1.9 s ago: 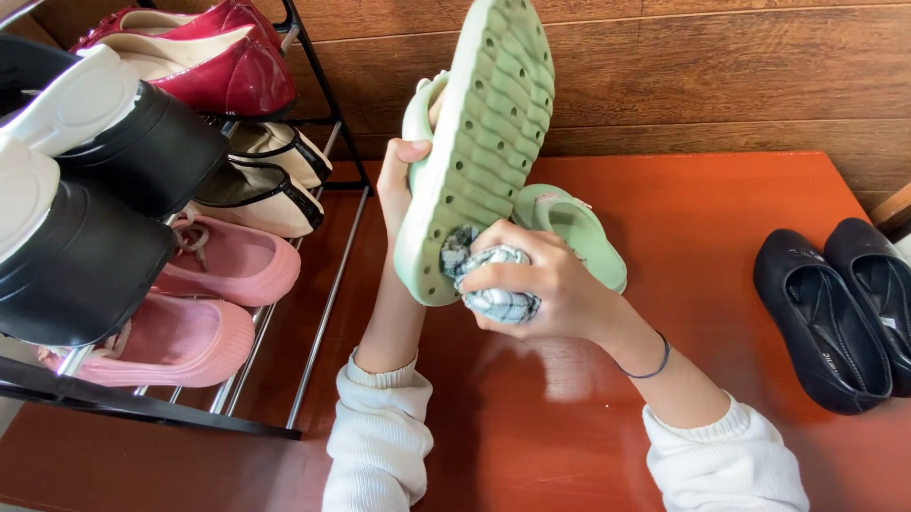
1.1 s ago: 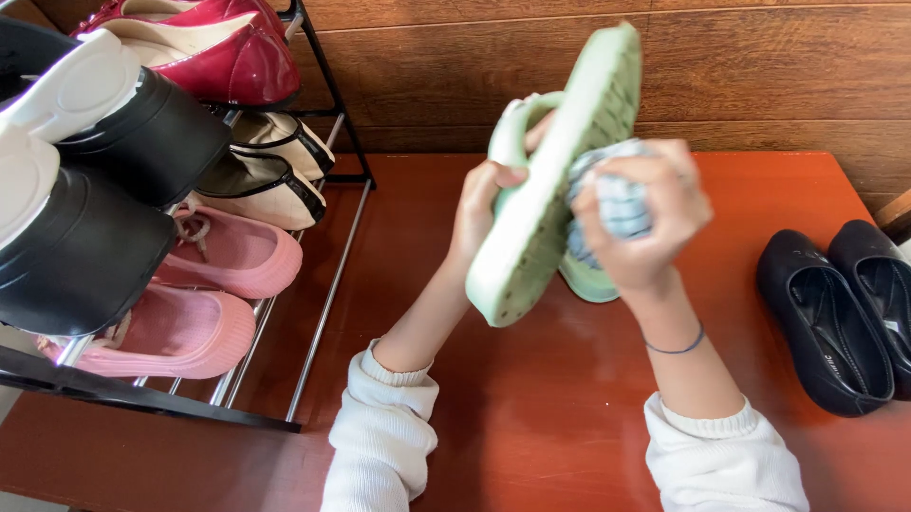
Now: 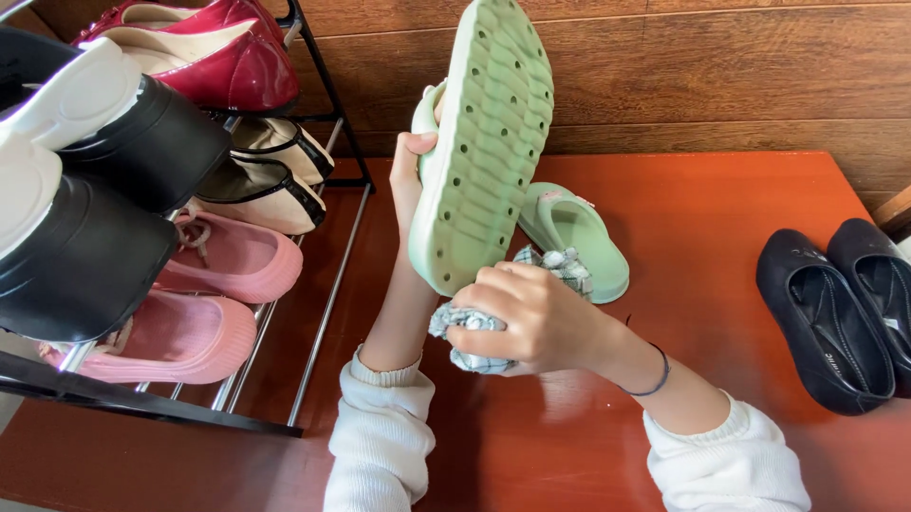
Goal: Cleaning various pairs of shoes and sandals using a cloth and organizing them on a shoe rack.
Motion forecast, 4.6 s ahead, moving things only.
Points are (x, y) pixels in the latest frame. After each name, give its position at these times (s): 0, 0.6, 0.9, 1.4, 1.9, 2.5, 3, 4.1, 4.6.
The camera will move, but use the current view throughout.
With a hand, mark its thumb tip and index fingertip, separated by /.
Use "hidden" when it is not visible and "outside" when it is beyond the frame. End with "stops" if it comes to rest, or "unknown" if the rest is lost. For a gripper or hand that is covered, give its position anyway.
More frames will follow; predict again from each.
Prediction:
mint green flip-flop: (484, 145) (534, 175) (558, 200) (560, 187) (487, 156) (533, 182) (541, 201) (477, 148) (479, 141)
green and white checked cloth: (491, 320) (618, 191) (712, 146) (644, 187) (490, 295) (559, 231) (649, 178) (482, 345) (448, 384)
left hand: (436, 136)/(457, 88) (484, 149)/(533, 122) (510, 176)/(560, 130) (532, 202)/(573, 139) (449, 151)/(497, 92) (494, 165)/(551, 112) (513, 188)/(567, 152) (468, 147)/(479, 92) (475, 141)/(479, 91)
right hand: (469, 322)/(461, 328) (574, 190)/(590, 179) (706, 106)/(717, 110) (637, 156)/(653, 151) (463, 314)/(469, 294) (524, 224)/(542, 218) (646, 145)/(658, 143) (460, 398)/(446, 367) (471, 291)/(468, 286)

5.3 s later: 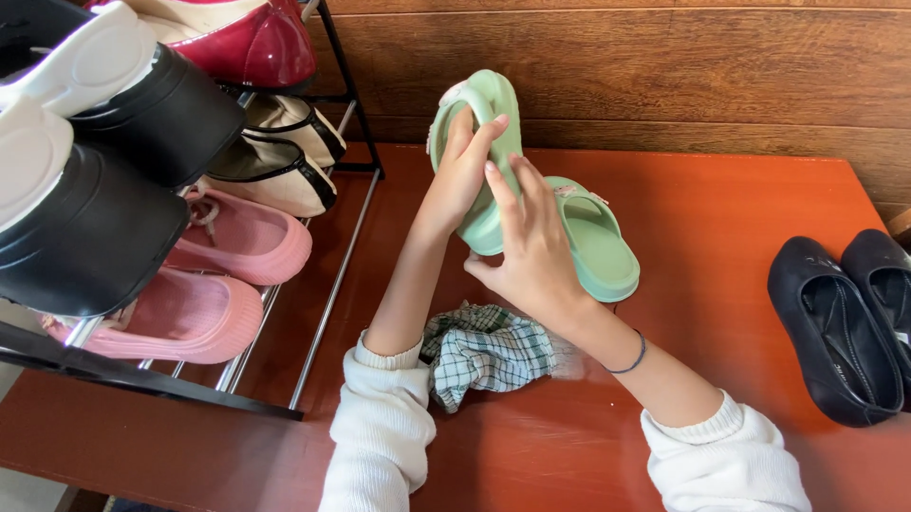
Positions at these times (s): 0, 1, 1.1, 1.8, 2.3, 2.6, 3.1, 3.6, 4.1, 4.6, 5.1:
mint green flip-flop: (484, 156) (360, 274) (354, 282) (234, 362) (236, 372) (245, 375) (253, 365) stops
mint green flip-flop: (589, 239) (589, 239) (589, 239) (589, 239) (589, 239) (589, 239) (589, 239) (589, 239) (575, 232) (529, 147) (558, 165)
green and white checked cloth: (487, 353) (487, 353) (487, 353) (487, 353) (487, 353) (487, 353) (487, 353) (444, 337) (465, 343) (600, 168) (628, 179)
left hand: (503, 120)/(483, 99) (591, 328)/(609, 272) (591, 333)/(611, 276) (594, 376)/(610, 309) (592, 375)/(603, 308) (596, 370)/(607, 303) (605, 299)/(625, 241) (583, 225)/(579, 174) (568, 220)/(547, 213) (528, 134)/(514, 146) (586, 217)/(557, 218)
right hand: (482, 252)/(491, 164) (397, 341)/(393, 274) (393, 343)/(387, 280) (289, 396)/(264, 344) (290, 409)/(265, 357) (306, 411)/(277, 363) (375, 284)/(371, 255) (471, 341)/(443, 290) (477, 360)/(474, 318) (586, 241)/(623, 194) (592, 227)/(638, 151)

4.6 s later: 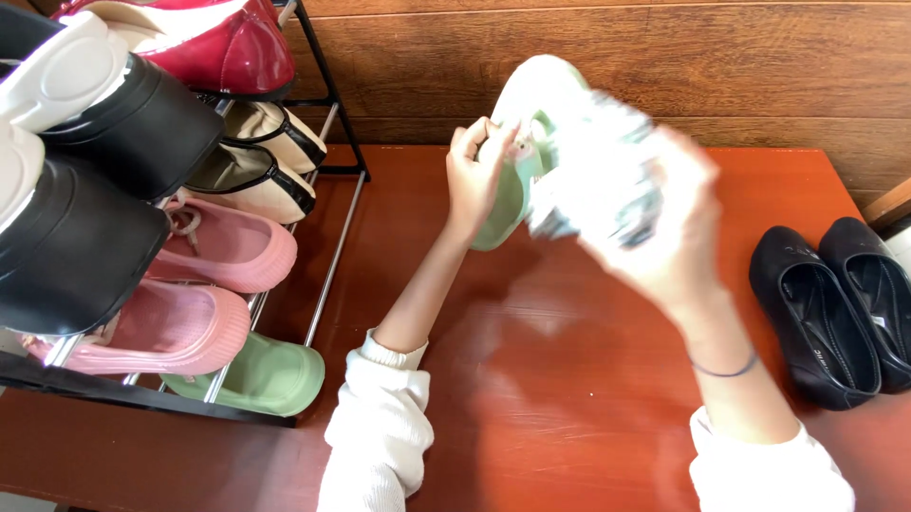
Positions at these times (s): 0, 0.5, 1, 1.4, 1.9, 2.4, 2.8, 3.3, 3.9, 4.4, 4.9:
mint green flip-flop: (524, 149) (567, 173) (594, 187) (571, 155) (578, 153) (576, 155) (507, 140) (520, 119) hidden hidden (533, 127)
green and white checked cloth: (598, 171) (637, 186) (710, 149) (616, 178) (683, 186) (602, 227) (583, 236) (562, 228) (629, 183) (602, 186) (569, 237)
left hand: (520, 135)/(507, 147) (583, 218)/(553, 219) (622, 228)/(556, 218) (546, 161)/(513, 178) (534, 151)/(514, 178) (524, 138)/(516, 167) (432, 112)/(459, 128) (461, 142)/(480, 153) (593, 187)/(568, 156) (571, 190)/(547, 171) (547, 174)/(518, 155)
right hand: (582, 241)/(618, 193) (590, 228)/(633, 151) (701, 140)/(746, 124) (587, 186)/(580, 180) (629, 201)/(635, 181) (566, 233)/(548, 228) (556, 244)/(539, 231) (559, 230)/(571, 231) (598, 192)/(632, 162) (585, 198)/(569, 195) (540, 253)/(556, 192)

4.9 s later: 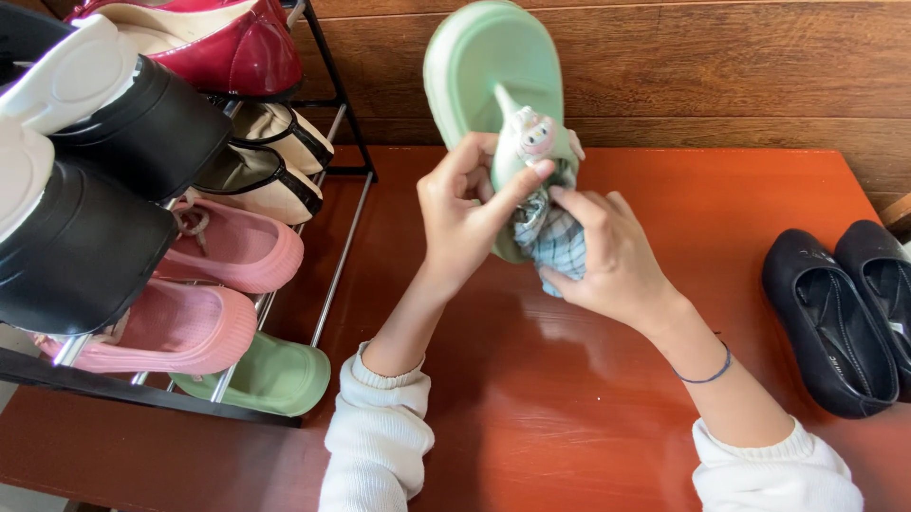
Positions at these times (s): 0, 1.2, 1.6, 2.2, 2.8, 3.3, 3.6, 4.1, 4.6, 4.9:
mint green flip-flop: (504, 125) (576, 178) (572, 211) (572, 210) (592, 206) (586, 216) (567, 210) (488, 189) (502, 190) (533, 216)
green and white checked cloth: (552, 235) (674, 182) (666, 178) (683, 191) (701, 172) (704, 181) (677, 191) (557, 272) (558, 310) (589, 240)
left hand: (546, 173)/(518, 154) (591, 216)/(559, 189) (585, 271)/(561, 251) (576, 263)/(568, 245) (584, 253)/(553, 232) (571, 228)/(532, 222) (536, 202)/(510, 200) (445, 141)/(453, 157) (463, 137)/(507, 141) (505, 144)/(541, 155)
right hand: (541, 252)/(556, 191) (631, 212)/(675, 165) (641, 193)/(669, 141) (679, 208)/(653, 172) (673, 196)/(722, 152) (688, 211)/(735, 187) (658, 231)/(698, 213) (579, 349)/(555, 302) (554, 358)/(534, 346) (565, 281)/(571, 240)

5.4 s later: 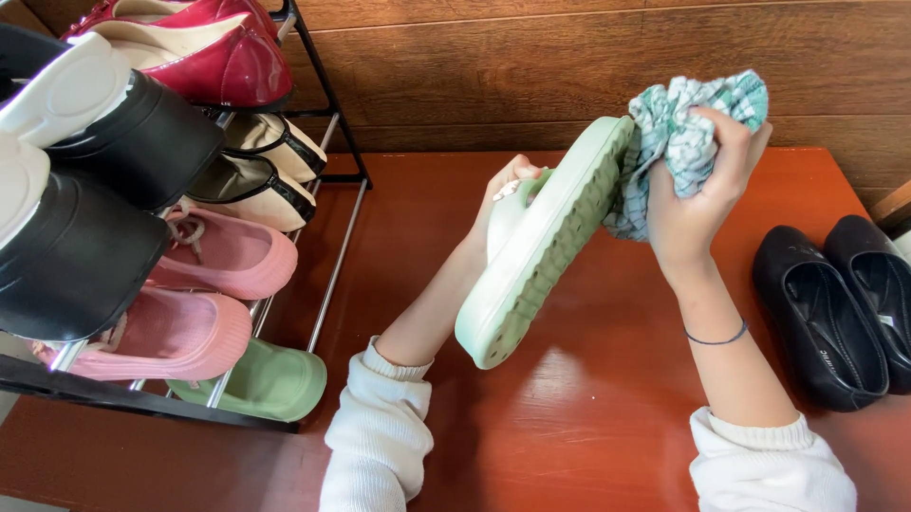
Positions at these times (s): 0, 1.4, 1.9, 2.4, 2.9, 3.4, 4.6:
mint green flip-flop: (544, 242) (490, 122) (578, 106) (542, 121) (577, 127) (545, 111) (528, 128)
green and white checked cloth: (683, 142) (592, 247) (690, 146) (636, 165) (571, 167) (633, 141) (635, 189)
left hand: (538, 173)/(529, 193) (379, 118)/(414, 154) (471, 127)/(485, 143) (492, 130)/(520, 143) (519, 145)/(548, 151) (534, 154)/(542, 123) (541, 174)/(525, 170)
right hand: (679, 163)/(689, 126) (596, 191)/(644, 148) (650, 186)/(710, 154) (599, 195)/(637, 204) (570, 190)/(553, 189) (648, 179)/(627, 141) (639, 190)/(630, 190)

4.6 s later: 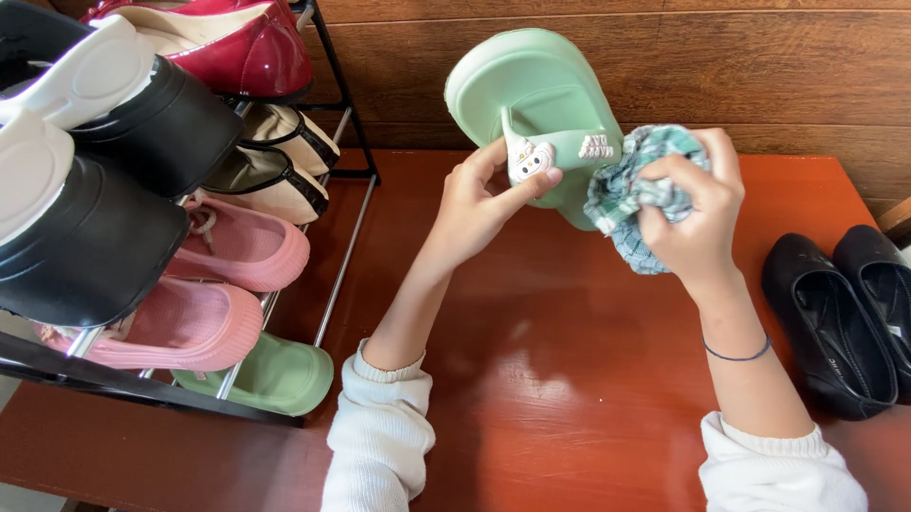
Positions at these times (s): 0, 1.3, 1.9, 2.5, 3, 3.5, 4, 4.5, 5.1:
mint green flip-flop: (544, 128) (542, 103) (575, 93) (578, 90) (547, 101) (571, 123) (593, 148) (628, 114) (611, 135)
green and white checked cloth: (648, 192) (600, 191) (569, 213) (667, 172) (659, 218) (532, 311) (557, 308) stops
left hand: (557, 175)/(539, 170) (540, 141)/(533, 136) (512, 122)/(519, 127) (491, 119)/(508, 128) (456, 110)/(474, 127) (490, 117)/(510, 131) (515, 124)/(522, 162) (499, 110)/(511, 107) (511, 190)/(499, 166)
right hand: (652, 193)/(643, 192) (604, 211)/(597, 215) (582, 243)/(563, 236) (664, 176)/(643, 180) (657, 199)/(651, 180) (552, 330)/(527, 307) (600, 238)/(632, 158) (631, 205)/(657, 146) (620, 213)/(643, 144)

